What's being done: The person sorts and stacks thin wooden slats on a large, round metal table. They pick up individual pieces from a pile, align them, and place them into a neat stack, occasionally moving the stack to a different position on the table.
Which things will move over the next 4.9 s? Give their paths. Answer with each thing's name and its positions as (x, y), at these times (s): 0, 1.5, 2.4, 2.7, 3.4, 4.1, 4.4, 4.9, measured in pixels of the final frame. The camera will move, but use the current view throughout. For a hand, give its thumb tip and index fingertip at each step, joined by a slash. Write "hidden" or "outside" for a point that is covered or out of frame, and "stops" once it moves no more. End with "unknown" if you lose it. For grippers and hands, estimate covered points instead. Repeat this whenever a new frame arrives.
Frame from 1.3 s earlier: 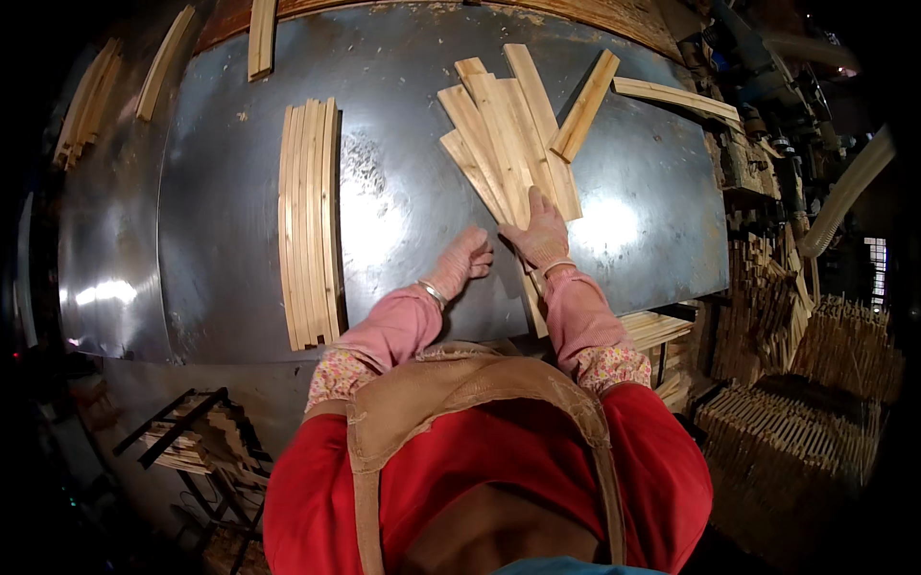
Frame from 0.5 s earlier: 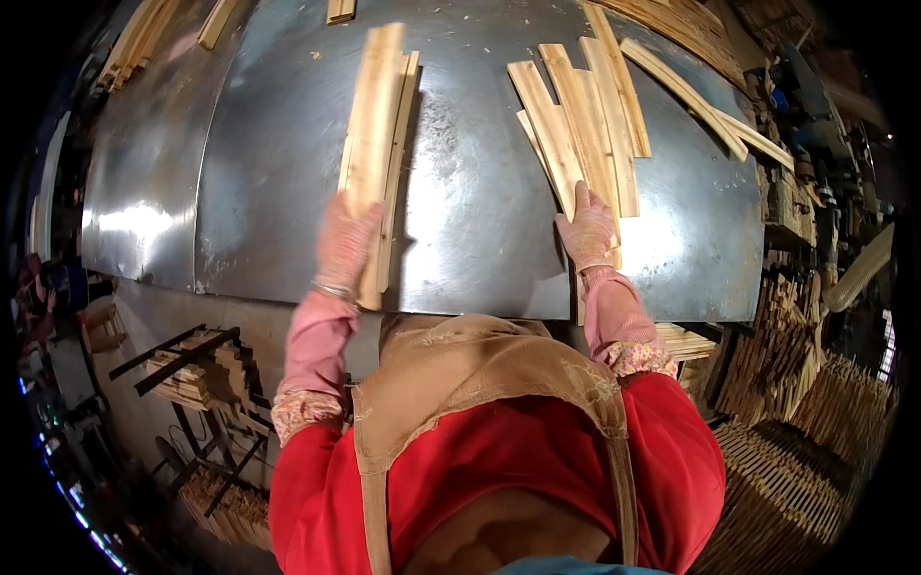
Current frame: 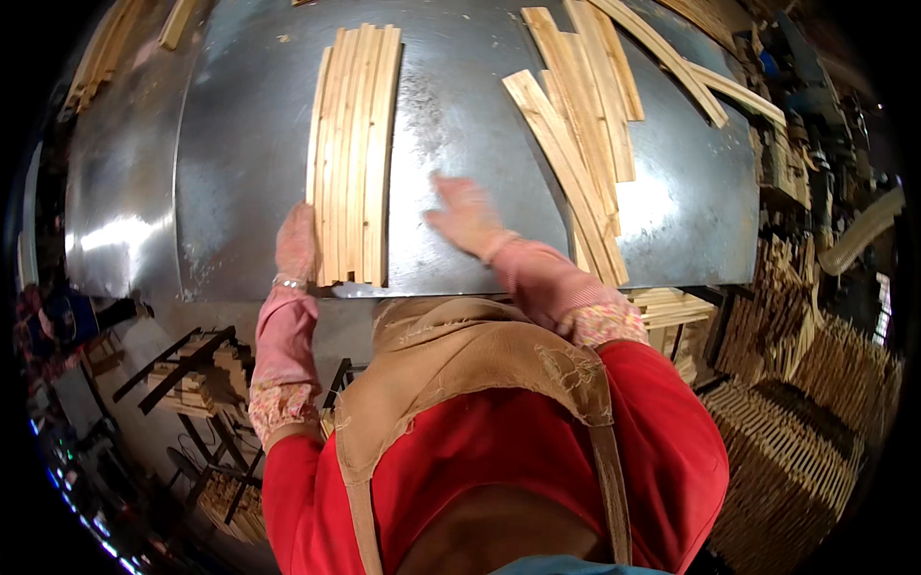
narrow bundle of wooden slats: (354, 155) (192, 24) (192, 24) (192, 24) (192, 24) hidden hidden hidden
curved wooden slat: (567, 172) (497, 130) (521, 106) (525, 96) (521, 80) (509, 80) (484, 93) (504, 94)
wide bundle of wooden slats: hidden hidden (534, 107) (540, 94) (540, 85) (531, 79) (510, 92) (527, 97)
pale wooden slat: hidden (558, 163) (527, 104) hidden hidden hidden hidden hidden
pale wooden slat: hidden (607, 111) (600, 77) (557, 88) hidden hidden hidden hidden
knotty wooden slat: hidden hidden (618, 50) (618, 50) (618, 50) (555, 62) (543, 70) (555, 79)
thin wooden slat: hidden hidden hidden hidden hidden (667, 25) (670, 33) (656, 87)
left hand: (306, 210)/(305, 204) (477, 170)/(484, 188) (497, 142)/(533, 170) (507, 131)/(534, 148) (506, 116)/(544, 131) (502, 127)/(530, 137) (468, 141)/(504, 153) (484, 135)/(525, 147)
right hand: (431, 215)/(437, 176) (568, 274)/(591, 249) (598, 164)/(626, 146) (556, 187)/(555, 168) (578, 133)/(584, 105) (576, 74)/(580, 60) (578, 9)/(591, 8) (581, 132)/(575, 119)

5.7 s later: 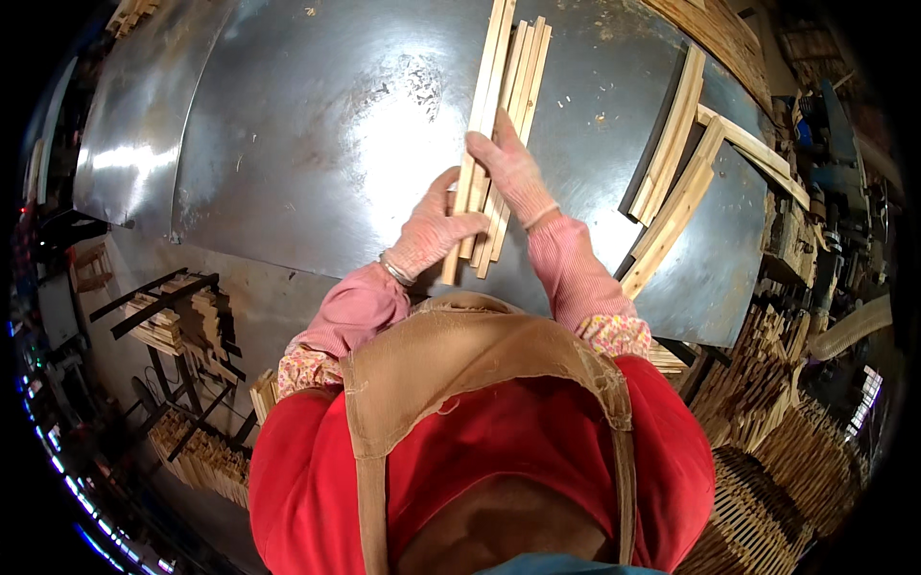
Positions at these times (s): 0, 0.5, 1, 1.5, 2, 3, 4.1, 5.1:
curved wooden slat: (478, 137) (489, 139) (440, 159) (323, 157) stops
wide bundle of wooden slats: (511, 137) (514, 144) (506, 139) (506, 139) (504, 140) (453, 119) (451, 110) (482, 145)
thin wooden slat: (673, 137) (673, 137) (673, 137) (659, 122) (542, 151) (478, 127) hidden hidden
knotty wooden slat: (666, 230) (666, 230) (666, 230) (666, 230) (666, 230) (604, 183) hidden hidden
pale wooden slat: hidden hidden hidden hidden hidden hidden (648, 49) (467, 100)
left hand: (483, 220)/(460, 174) (486, 224)/(468, 189) (423, 160)/(411, 139) (417, 189)/(397, 160) (497, 191)/(461, 152) (445, 206)/(417, 148) (446, 215)/(408, 162) (462, 156)/(437, 129)
right hand: (466, 135)/(501, 113) (517, 167)/(523, 152) (529, 171)/(530, 135) (638, 149)/(648, 144) (538, 200)/(520, 199) (575, 221)/(587, 210) (618, 71)/(637, 44) (511, 189)/(530, 153)

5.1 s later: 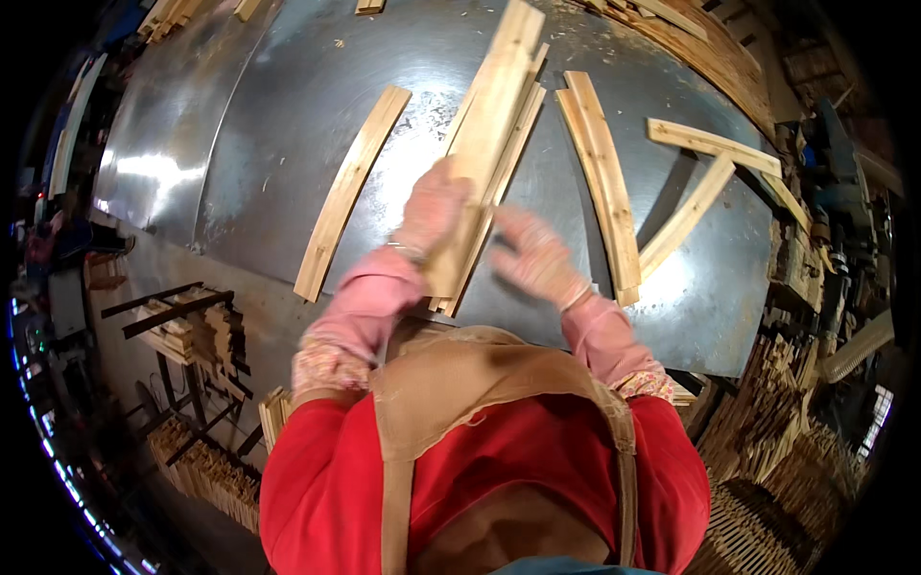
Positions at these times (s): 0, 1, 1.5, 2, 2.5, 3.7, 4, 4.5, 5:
wide bundle of wooden slats: (497, 180) (475, 189) (447, 192) (442, 179) (445, 177) (450, 166) (446, 171) (455, 175) (463, 176)
pale wooden slat: (482, 137) (335, 181) stops
pale wooden slat: (604, 187) (514, 212) (481, 203) hidden hidden hidden hidden hidden hidden
pale wooden slat: (688, 216) (688, 216) (688, 216) (553, 170) (524, 162) hidden hidden hidden hidden
golden wooden slat: (715, 145) (715, 145) (715, 145) (715, 145) (715, 145) (672, 135) (663, 162) (499, 181) hidden
golden wooden slat: hidden hidden hidden hidden (722, 112) (722, 112) (722, 112) (722, 112) (640, 210)
left hand: (478, 190)/(454, 164) (433, 218)/(418, 196) (393, 235)/(386, 227) (414, 217)/(374, 197) (429, 237)/(382, 202) (467, 264)/(439, 213) (467, 260)/(436, 207) (483, 254)/(445, 200) (492, 252)/(456, 197)
right hand: (523, 221)/(541, 187) (517, 226)/(505, 251) (473, 239)/(480, 239) (515, 212)/(529, 193) (475, 217)/(490, 203) (611, 144)/(617, 113) (648, 177)/(651, 141) (528, 164)/(542, 152) (587, 235)/(609, 223)

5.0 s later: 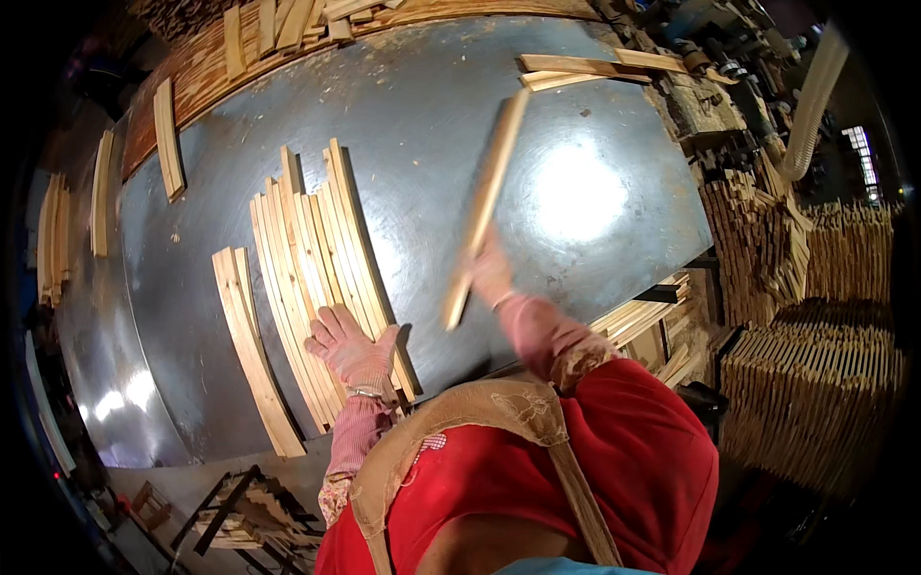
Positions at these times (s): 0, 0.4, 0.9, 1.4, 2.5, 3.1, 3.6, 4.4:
wide bundle of wooden slats: (324, 287) (318, 273) (318, 267) (318, 267) (318, 267) (324, 285) (323, 305) (335, 283)
golden wooden slat: (485, 206) (358, 255) hidden hidden hidden hidden hidden hidden
tan wooden slat: hidden hidden hidden hidden (546, 106) (464, 175) (436, 234) (371, 233)
pale wooden slat: hidden hidden hidden (551, 136) (551, 136) (498, 179) (437, 198) (397, 222)
left hand: (393, 329)/(333, 306) (378, 337)/(324, 316) (361, 348)/(320, 334) (363, 334)/(327, 318) (365, 344)/(319, 326) (377, 329)/(352, 308) (433, 335)/(409, 316) (433, 310)/(394, 294)
right hand: (465, 253)/(480, 226) (429, 236)/(431, 204) (533, 65)/(544, 64) (516, 109)/(518, 109) (462, 149)/(473, 138) (510, 243)/(523, 200) (470, 268)/(455, 236) (439, 307)/(420, 295)

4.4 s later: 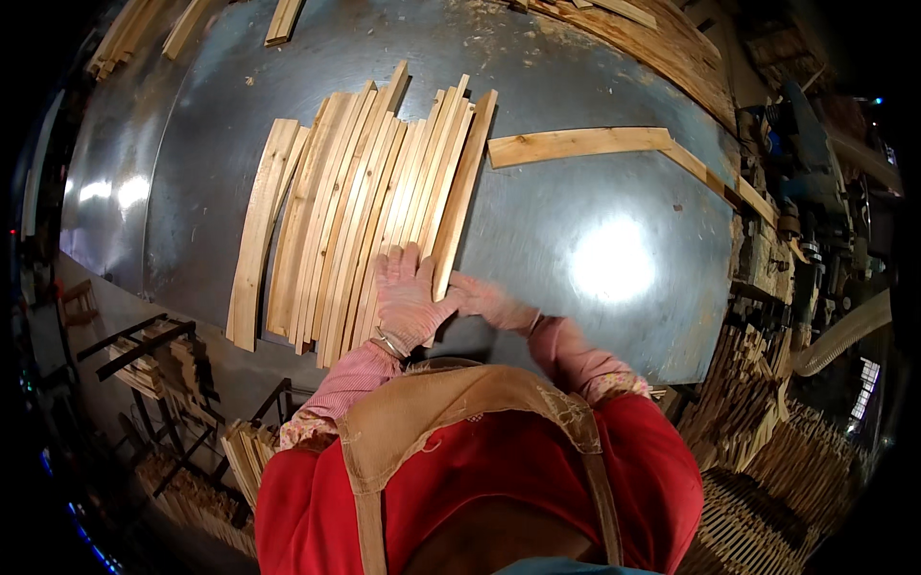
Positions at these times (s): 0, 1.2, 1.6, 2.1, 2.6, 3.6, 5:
wide bundle of wooden slats: (377, 216) (384, 231) (392, 234) (417, 206) (427, 131) (382, 230) (388, 223)
left hand: (452, 296)/(426, 259) (309, 217)/(303, 221) (335, 228)/(323, 203) (331, 216)/(315, 163) (325, 201)/(312, 142) (372, 297)/(352, 269) (248, 268)/(239, 248)
right hand: (460, 297)/(447, 274) (451, 230)/(467, 211) (442, 208)/(484, 192) (497, 183)/(516, 145) (495, 195)/(508, 164) (425, 152)/(429, 127) (463, 235)/(479, 225)

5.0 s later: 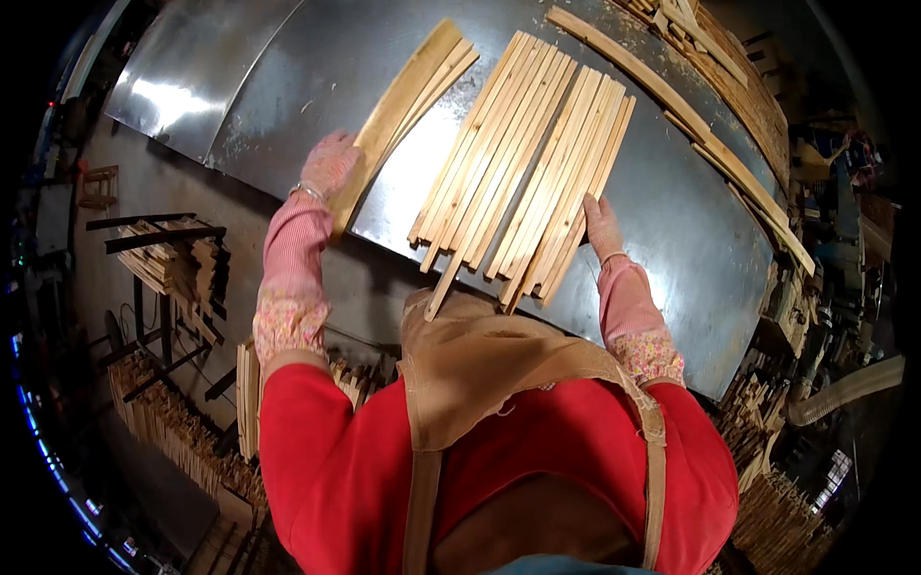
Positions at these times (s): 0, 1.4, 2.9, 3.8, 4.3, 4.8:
curved wooden slat: (399, 124) (271, 73) (251, 65) (251, 65) (251, 65) hidden
wide bundle of wooden slats: (521, 165) (336, 103) (334, 78) stops
pale wooden slat: (386, 115) (276, 75) (227, 117) (227, 117) hidden hidden
small bunch of brown slats: hidden hidden (368, 110) (516, 131) (674, 308) (626, 423)
left hand: (364, 157)/(356, 137) (263, 112)/(252, 95) (298, 236)/(317, 241) (502, 80)/(509, 91) (675, 282)/(661, 291) (590, 302)/(575, 296)
right hand: (589, 196)/(594, 196) (389, 104)/(416, 97) outside (514, 302)/(533, 283) (591, 353)/(618, 366) (601, 410)/(592, 421)

